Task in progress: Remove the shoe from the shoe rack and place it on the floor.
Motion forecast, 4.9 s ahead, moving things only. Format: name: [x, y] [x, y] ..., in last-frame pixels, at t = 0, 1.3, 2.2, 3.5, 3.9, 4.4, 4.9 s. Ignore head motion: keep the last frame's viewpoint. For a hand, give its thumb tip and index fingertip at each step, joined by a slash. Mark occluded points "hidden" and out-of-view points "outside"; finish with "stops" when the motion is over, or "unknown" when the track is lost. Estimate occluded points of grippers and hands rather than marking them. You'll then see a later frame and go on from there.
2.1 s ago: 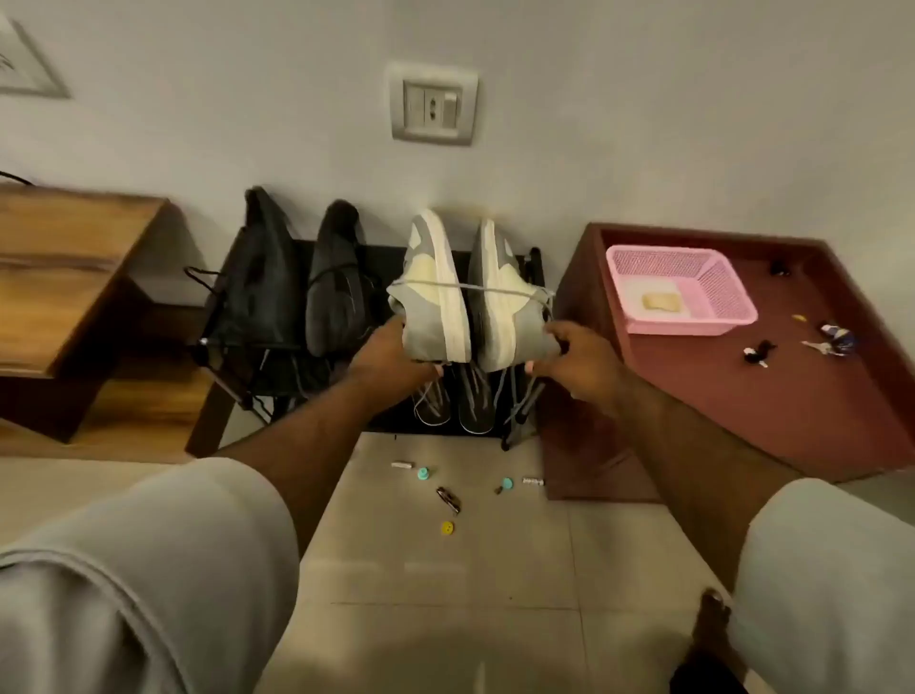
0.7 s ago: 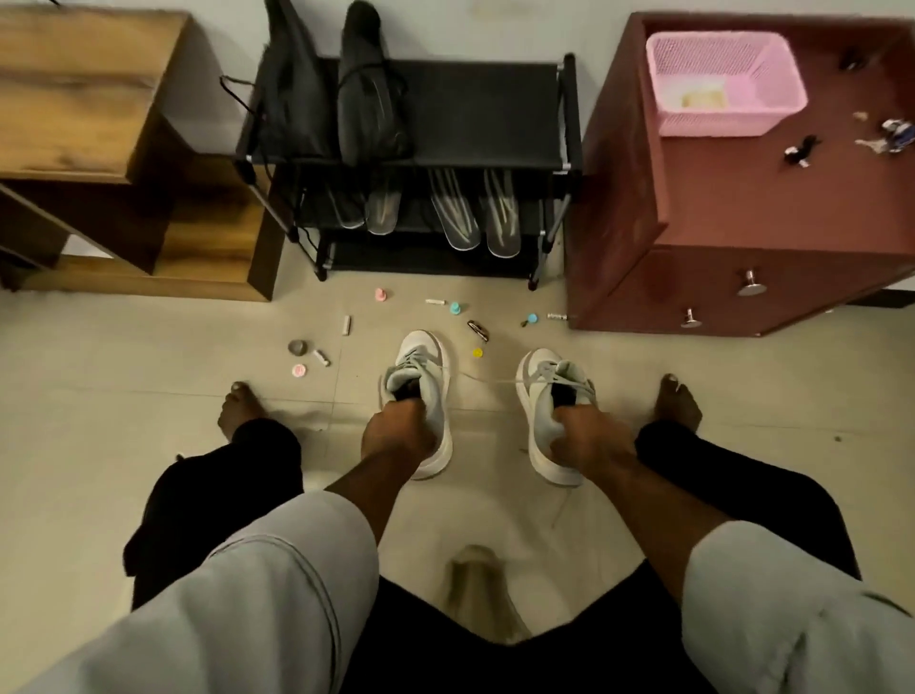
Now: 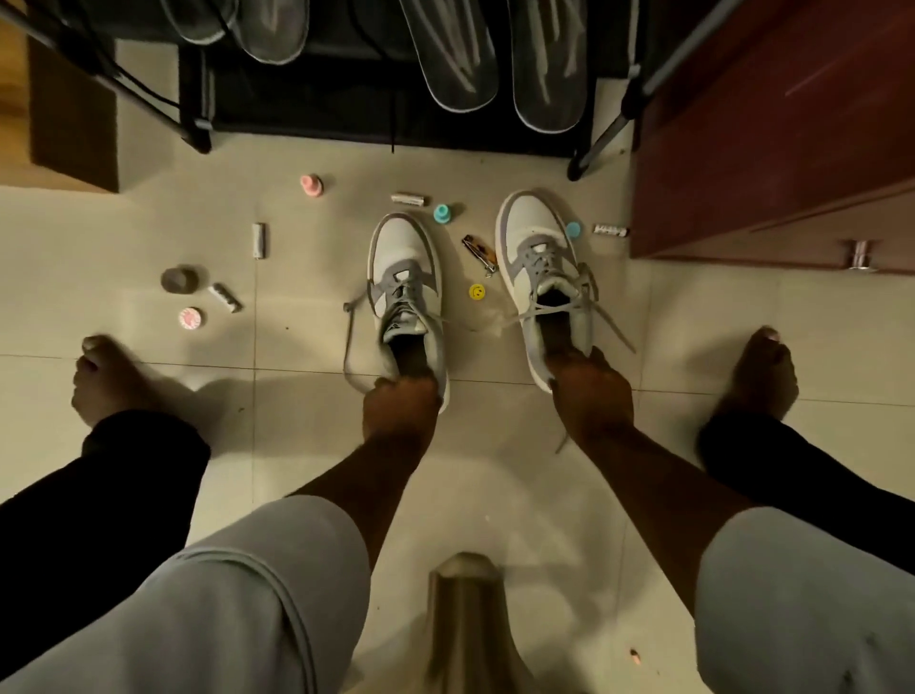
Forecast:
white and grey sneaker: [406, 301] [428, 288] stops
black lace-up shoe: outside outside outside [244, 333] [259, 287] stops
black lace-up shoe: outside outside outside [324, 289] [334, 269] [332, 259] [332, 259]
striped insole: [449, 43] [449, 43] [449, 43] [449, 43] [449, 43] [449, 43] outside
striped insole: [549, 57] [549, 57] [549, 57] [549, 57] [549, 57] [549, 57] [542, 6]
left hand: [431, 394]/[417, 379] [47, 160]/outside outside [281, 414]/[283, 393] [293, 378]/[295, 371] [353, 290]/[356, 290] [460, 94]/[455, 118]
right hand: [562, 395]/[559, 376] [281, 158]/outside outside [334, 371]/[333, 358] [339, 372]/[331, 352] [468, 325]/[467, 319] [564, 99]/[565, 107]

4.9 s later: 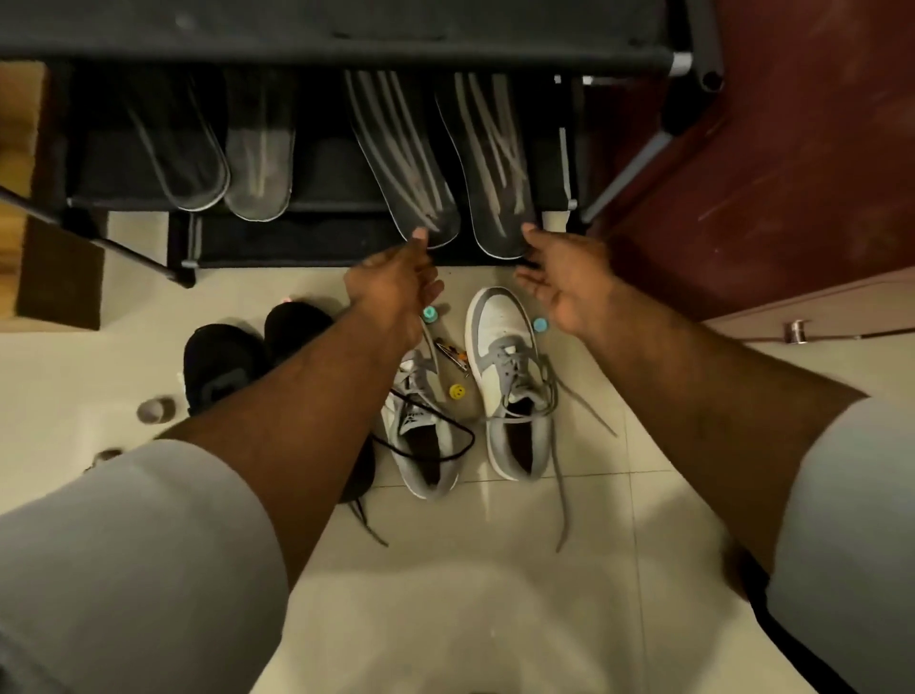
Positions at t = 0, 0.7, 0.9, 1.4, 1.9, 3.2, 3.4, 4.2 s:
striped insole: [403, 157] [492, 372] [561, 500] [624, 487] [626, 462] stops
striped insole: [489, 165] [589, 400] [649, 531] [695, 494] [674, 481] stops
plain black insole: [174, 140] [174, 140] [174, 140] [174, 140] [174, 140] [174, 140] [171, 143] [402, 533]
worn grey insole: [260, 143] [260, 143] [260, 143] [260, 143] [260, 143] [260, 143] [256, 129] [530, 546]
left hand: [428, 236]/[424, 253] [515, 517]/[513, 514] [563, 646]/[563, 642] [603, 586]/[608, 583] [614, 556]/[616, 553] [172, 187]/[167, 209] [193, 197]/[189, 206] [455, 686]/[439, 671]
right hand: [517, 232]/[519, 237] [620, 527]/[618, 510] [664, 660]/[666, 643] [698, 576]/[698, 567] [684, 570]/[681, 560] [267, 198]/[292, 217] [258, 201]/[268, 209] [596, 679]/[602, 665]

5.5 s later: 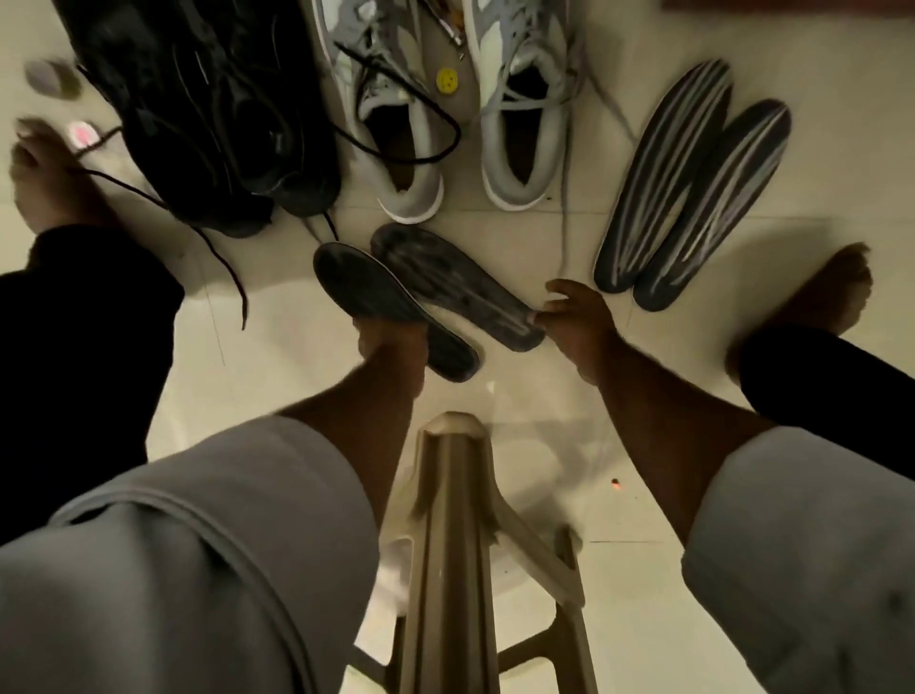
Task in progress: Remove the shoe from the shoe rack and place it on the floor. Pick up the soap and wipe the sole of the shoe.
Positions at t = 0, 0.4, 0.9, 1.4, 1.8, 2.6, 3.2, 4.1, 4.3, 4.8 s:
plain black insole: [395, 309] [407, 327] [407, 327] [407, 327] [407, 327] [407, 327] [401, 312] hidden hidden outside
worn grey insole: [457, 285] [474, 295] stops
small pale yellow soap bar: hidden hidden hidden hidden hidden [387, 296] [454, 252] hidden hidden hidden
left hand: [422, 307]/[400, 315] outside unknown
right hand: [528, 322]/[538, 294] [853, 35]/outside unknown

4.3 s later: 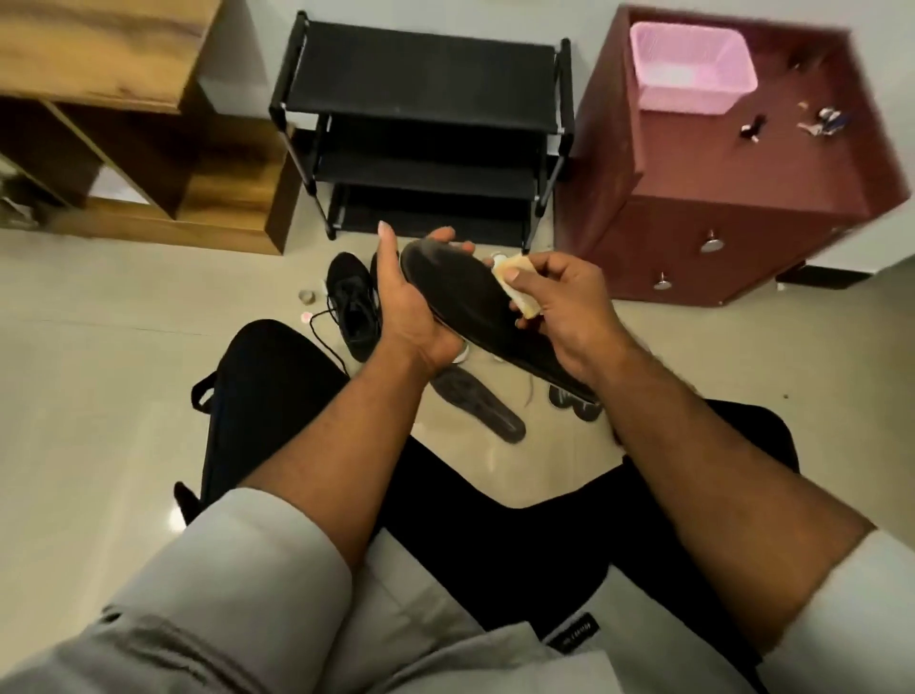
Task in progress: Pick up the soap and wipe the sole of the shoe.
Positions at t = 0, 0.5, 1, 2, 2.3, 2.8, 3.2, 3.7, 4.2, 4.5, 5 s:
plain black insole: [486, 315] [514, 376] [514, 384] [490, 382] [486, 386] [479, 389] [482, 397] [475, 394] [486, 391] [501, 389] [492, 406]
small pale yellow soap bar: [518, 283] [481, 261] [440, 278] [458, 251] [470, 230] [498, 234] [512, 235] [513, 251] [508, 288] [483, 299] [414, 302]
left hand: [395, 226]/[462, 237] [422, 264]/[495, 269] [422, 264]/[486, 268] [425, 254]/[491, 261] [437, 252]/[498, 262] [440, 247]/[500, 263] [456, 254]/[520, 272] [450, 254]/[516, 271] [446, 251]/[511, 272] [429, 287]/[497, 289] [378, 287]/[441, 257]
right hand: [504, 271]/[504, 266] [468, 259]/[460, 248] [449, 279]/[440, 277] [468, 252]/[457, 245] [478, 224]/[463, 224] [506, 229]/[490, 229] [520, 232]/[510, 226] [524, 247]/[511, 244] [509, 285]/[499, 279] [480, 296]/[471, 289] [419, 294]/[405, 290]

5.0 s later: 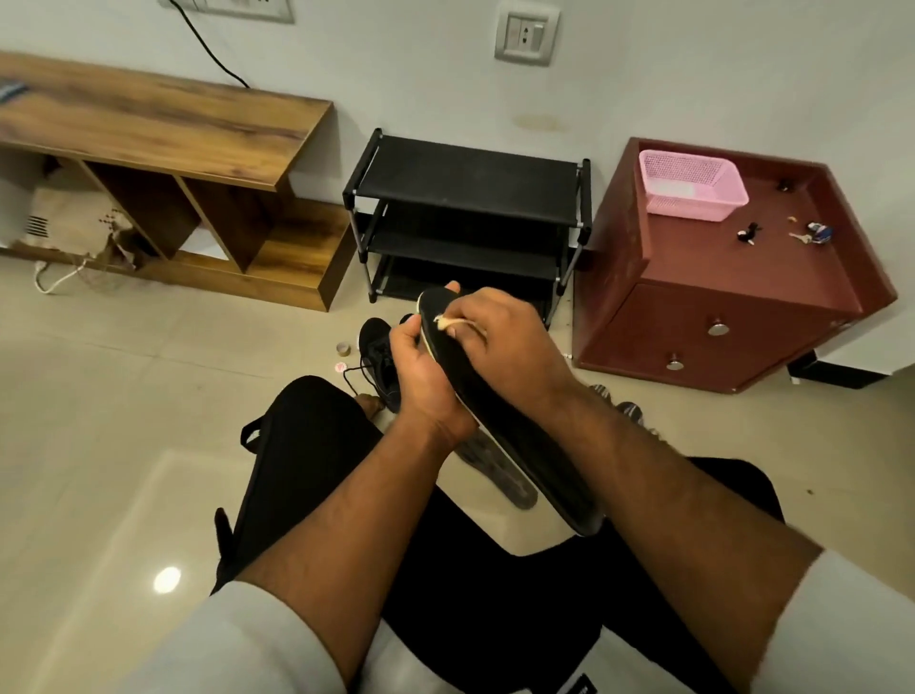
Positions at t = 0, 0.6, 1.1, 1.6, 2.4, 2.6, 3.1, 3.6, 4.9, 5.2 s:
plain black insole: [508, 422] [503, 480] [487, 473] [492, 475] [491, 478] [491, 482] [489, 480] [484, 483] [479, 470] [476, 466]
small pale yellow soap bar: [452, 323] [484, 345] [500, 306] [472, 333] [487, 328] [481, 334] [489, 330] [456, 360] [504, 348] [505, 330]
left hand: [424, 310]/[475, 295] [457, 338]/[517, 356] [453, 331]/[520, 348] [460, 336]/[514, 353] [464, 336]/[519, 354] [466, 336]/[519, 354] [465, 338]/[517, 357] [465, 334]/[513, 352] [460, 337]/[517, 353] [455, 337]/[513, 357]
right hand: [456, 316]/[445, 314] [480, 341]/[469, 336] [502, 299]/[490, 283] [486, 330]/[470, 332] [493, 327]/[484, 323] [488, 333]/[479, 334] [493, 330]/[488, 327] [463, 354]/[455, 355] [512, 348]/[502, 347] [511, 334]/[501, 331]

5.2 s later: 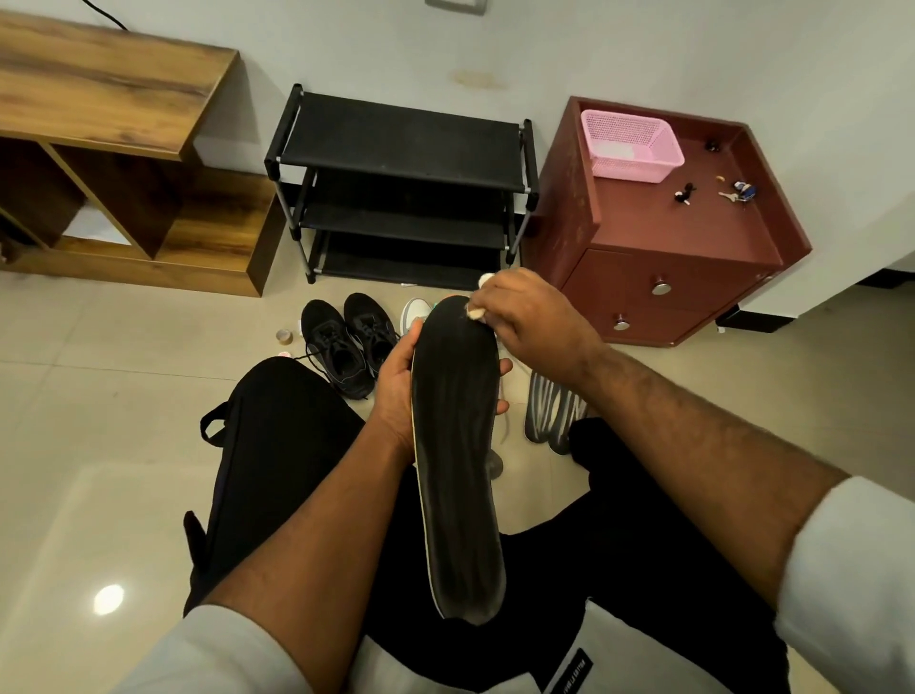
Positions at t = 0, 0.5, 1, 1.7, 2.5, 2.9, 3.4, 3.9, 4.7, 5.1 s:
plain black insole: [457, 458] [459, 458] [466, 457] [462, 452] [464, 455] [468, 452] [472, 455] [473, 457] [476, 453] [470, 449]
small pale yellow soap bar: [475, 310] [487, 311] [489, 318] [471, 366] [471, 386] [458, 339] [455, 313] [459, 350] [455, 304] [465, 319]
left hand: [421, 322]/[486, 339] [425, 321]/[490, 336] [427, 322]/[487, 333] [412, 330]/[464, 335] [421, 335]/[463, 346] [422, 332]/[464, 342] [430, 332]/[472, 340] [432, 330]/[481, 343] [427, 323]/[488, 335] [424, 317]/[489, 330]
right hand: [482, 314]/[470, 312] [493, 311]/[482, 311] [494, 317]/[484, 318] [478, 363]/[470, 364] [476, 383]/[468, 380] [462, 333]/[458, 335] [465, 302]/[459, 305] [470, 345]/[458, 345] [461, 299]/[449, 299] [482, 315]/[463, 315]

